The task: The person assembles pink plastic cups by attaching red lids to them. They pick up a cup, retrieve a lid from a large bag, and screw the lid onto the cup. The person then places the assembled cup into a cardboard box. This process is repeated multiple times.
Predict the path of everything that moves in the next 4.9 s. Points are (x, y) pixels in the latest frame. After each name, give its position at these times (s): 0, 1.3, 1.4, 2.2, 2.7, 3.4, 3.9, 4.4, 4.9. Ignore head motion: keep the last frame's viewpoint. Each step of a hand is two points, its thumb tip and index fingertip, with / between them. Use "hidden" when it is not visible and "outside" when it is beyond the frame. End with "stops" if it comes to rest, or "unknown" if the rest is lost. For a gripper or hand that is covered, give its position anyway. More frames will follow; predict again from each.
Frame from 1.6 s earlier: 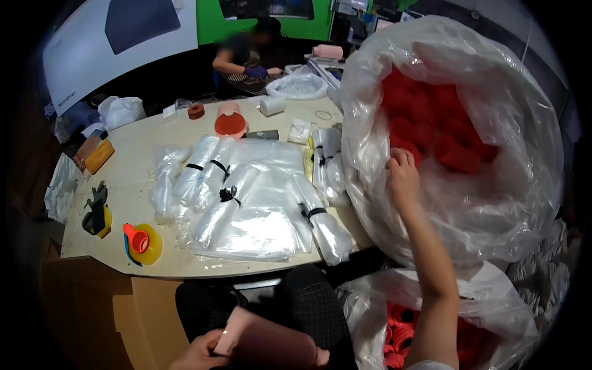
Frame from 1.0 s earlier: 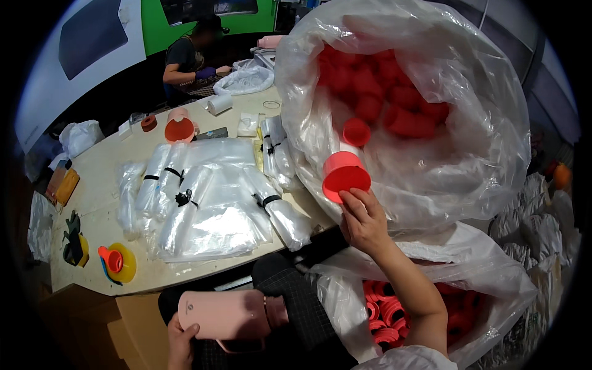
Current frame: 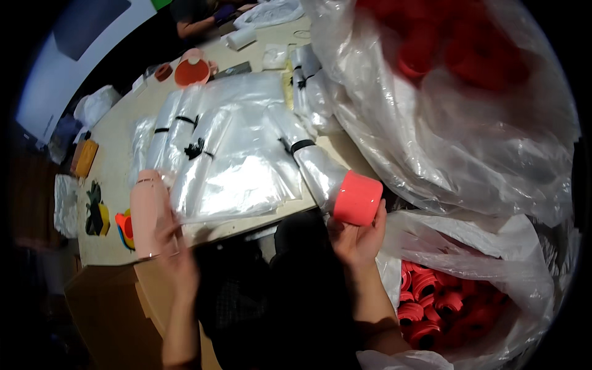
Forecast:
red cup-shaped lid: (358, 198) (343, 224) (341, 225) (338, 237) (336, 230) (324, 235) (332, 235) (320, 245) (332, 255)
white wiping tissue: hidden (319, 240) (315, 241) (311, 243) (294, 241) (264, 209) (307, 233) hidden hidden
left hand: (184, 237)/(173, 229) (316, 247)/(316, 243) (312, 249)/(313, 245) (308, 246)/(312, 249) (294, 242)/(290, 241) (265, 206)/(266, 207) (314, 237)/(309, 232) (303, 125)/(303, 123) (230, 261)/(208, 250)
right hand: (385, 200)/(360, 189) (371, 222)/(341, 210) (371, 224)/(341, 211) (373, 230)/(328, 219) (362, 225)/(338, 220) (334, 229)/(308, 225) (328, 233)/(306, 226) (336, 225)/(296, 226) (349, 240)/(317, 234)

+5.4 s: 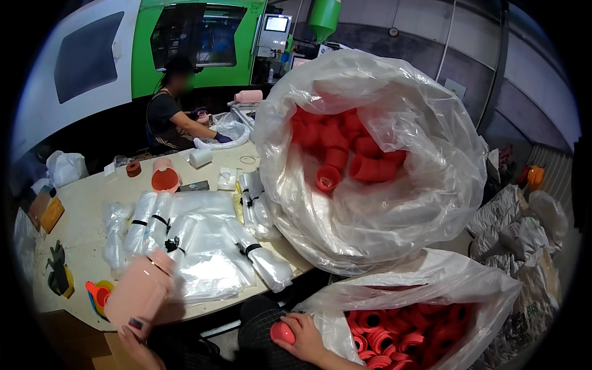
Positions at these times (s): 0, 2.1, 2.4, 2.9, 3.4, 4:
pink plastic jug body with handle: (141, 294) (247, 353) (235, 353) (252, 357) (246, 369) (243, 364)
red cup-shaped lid: (282, 333) hidden hidden hidden hidden outside
red ring-shaped screw base: hidden (397, 331) (308, 338) (297, 316) (267, 343) (265, 332)
left hand: (121, 325)/(121, 316) (220, 365)/(210, 350) (204, 364)/(202, 354) outside/(222, 360) outside/(228, 363) outside
right hand: (281, 331)/(284, 314) (375, 337)/(374, 332) (324, 333)/(329, 324) (293, 331)/(295, 312) (277, 365)/(266, 341) (267, 352)/(260, 327)

